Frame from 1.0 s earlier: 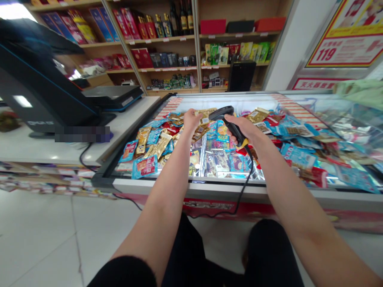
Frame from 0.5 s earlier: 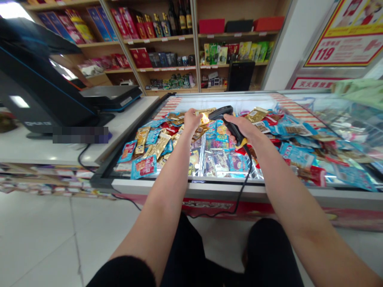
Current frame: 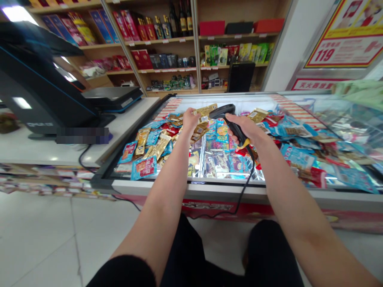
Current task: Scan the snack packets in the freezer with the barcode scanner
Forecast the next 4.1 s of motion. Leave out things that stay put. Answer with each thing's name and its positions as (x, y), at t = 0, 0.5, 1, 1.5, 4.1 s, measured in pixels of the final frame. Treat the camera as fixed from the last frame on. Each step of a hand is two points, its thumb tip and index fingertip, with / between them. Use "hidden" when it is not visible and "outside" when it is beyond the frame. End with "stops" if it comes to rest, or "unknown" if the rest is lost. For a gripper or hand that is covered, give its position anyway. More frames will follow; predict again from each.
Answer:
black barcode scanner: (230, 119) (231, 119) (248, 113) (260, 113) (219, 122)
gold snack packet: (205, 113) (205, 113) (217, 117) (231, 121) hidden
left hand: (199, 115)/(197, 113) (199, 116)/(198, 113) (214, 118)/(210, 116) (227, 127)/(231, 127) (191, 116)/(189, 115)
right hand: (224, 115)/(228, 126) (224, 115)/(228, 126) (244, 103)/(242, 115) (258, 101)/(254, 114) (213, 118)/(216, 127)

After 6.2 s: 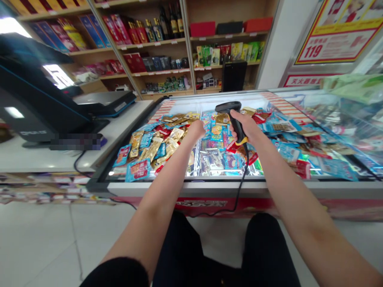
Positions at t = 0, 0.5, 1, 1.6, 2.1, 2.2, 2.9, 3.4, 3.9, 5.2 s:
black barcode scanner: (233, 116) (207, 124) (208, 125) (207, 125) (207, 125) (208, 125) (209, 125) (218, 121) (241, 115) (207, 122)
gold snack packet: hidden (186, 130) (184, 124) (186, 118) (186, 118) (186, 118) (187, 118) (193, 117) (228, 117) hidden
left hand: (201, 132)/(205, 129) (190, 145)/(189, 137) (187, 131)/(187, 125) (185, 123)/(185, 119) (183, 122)/(184, 117) (183, 122)/(184, 117) (183, 122)/(184, 117) (192, 122)/(191, 116) (219, 117)/(221, 118) (177, 121)/(175, 123)
right hand: (229, 109)/(230, 120) (200, 119)/(205, 126) (201, 120)/(206, 127) (200, 121)/(206, 129) (201, 121)/(209, 129) (201, 121)/(208, 129) (201, 120)/(208, 128) (212, 115)/(216, 124) (237, 105)/(235, 115) (201, 117)/(205, 125)

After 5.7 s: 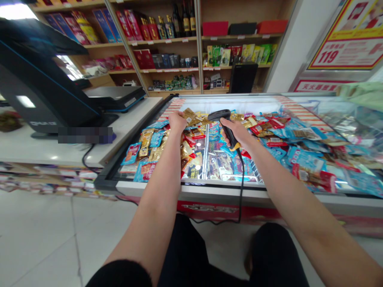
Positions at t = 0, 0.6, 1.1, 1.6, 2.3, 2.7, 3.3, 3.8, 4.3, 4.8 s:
black barcode scanner: (225, 124) (224, 124) (224, 124) (224, 125) (229, 125) (264, 113) (250, 120) (214, 124) (219, 123) (221, 120)
gold snack packet: (190, 117) (202, 113) (204, 115) (204, 115) (210, 116) (245, 112) (236, 121) hidden hidden hidden
left hand: (185, 122)/(184, 115) (194, 118)/(197, 111) (197, 119)/(199, 113) (197, 119)/(199, 113) (206, 119)/(205, 115) (238, 115)/(235, 107) (213, 120)/(213, 115) (189, 124)/(183, 122) (187, 118)/(187, 115) (191, 119)/(193, 114)
right hand: (219, 119)/(222, 127) (218, 119)/(223, 127) (217, 120)/(223, 129) (217, 120)/(222, 129) (223, 119)/(226, 128) (262, 102)/(255, 114) (245, 112)/(245, 122) (209, 118)/(211, 127) (214, 116)/(215, 126) (218, 110)/(218, 124)

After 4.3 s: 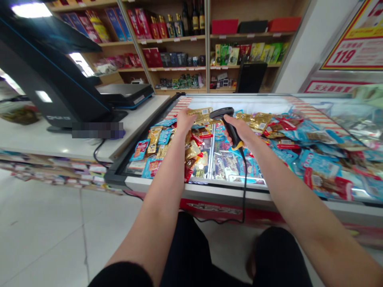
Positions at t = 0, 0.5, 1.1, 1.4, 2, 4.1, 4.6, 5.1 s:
black barcode scanner: (228, 122) (231, 119) (231, 120) (232, 120) (289, 115) (231, 123) stops
gold snack packet: (201, 116) (204, 118) (204, 118) (205, 119) hidden (270, 123) stops
right hand: (224, 115)/(224, 126) (228, 109)/(228, 123) (227, 110)/(227, 124) (229, 110)/(229, 124) (289, 99)/(277, 116) (226, 115)/(228, 127) stops

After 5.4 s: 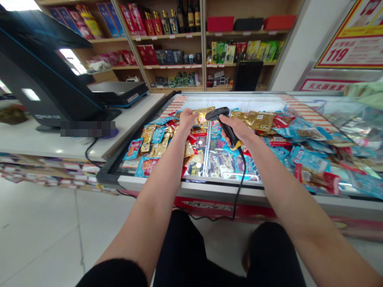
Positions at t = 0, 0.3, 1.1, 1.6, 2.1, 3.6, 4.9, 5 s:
black barcode scanner: (224, 121) (225, 122) (225, 123) (242, 119) (289, 115) (220, 123) stops
gold snack packet: (203, 115) (203, 115) (204, 115) (219, 112) hidden (275, 125) stops
left hand: (199, 115)/(193, 114) (198, 115)/(193, 114) (198, 115)/(194, 114) (214, 112)/(207, 110) unknown
right hand: (218, 114)/(222, 127) (219, 114)/(223, 127) (219, 114)/(223, 127) (238, 109)/(237, 122) (290, 101)/(277, 115) (215, 115)/(218, 126) stops

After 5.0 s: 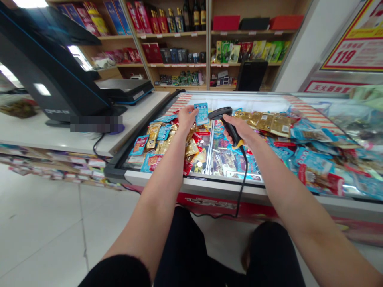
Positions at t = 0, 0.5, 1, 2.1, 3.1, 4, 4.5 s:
black barcode scanner: (227, 121) (263, 119) (283, 122) (223, 121) (228, 119) stops
blue snack packet: (201, 114) (225, 118) (245, 142) hidden hidden hidden hidden
red snack packet: hidden hidden hidden (202, 123) (207, 117) (200, 109) (200, 109)
left hand: (198, 111)/(198, 107) (223, 114)/(220, 112) (245, 136)/(244, 127) (208, 126)/(196, 119) (205, 120)/(205, 119) (200, 114)/(196, 115) (200, 114)/(196, 115)
right hand: (222, 113)/(224, 125) (260, 107)/(256, 121) (280, 111)/(274, 124) (218, 114)/(220, 125) (223, 110)/(225, 122) (221, 110)/(222, 124) (221, 110)/(222, 125)

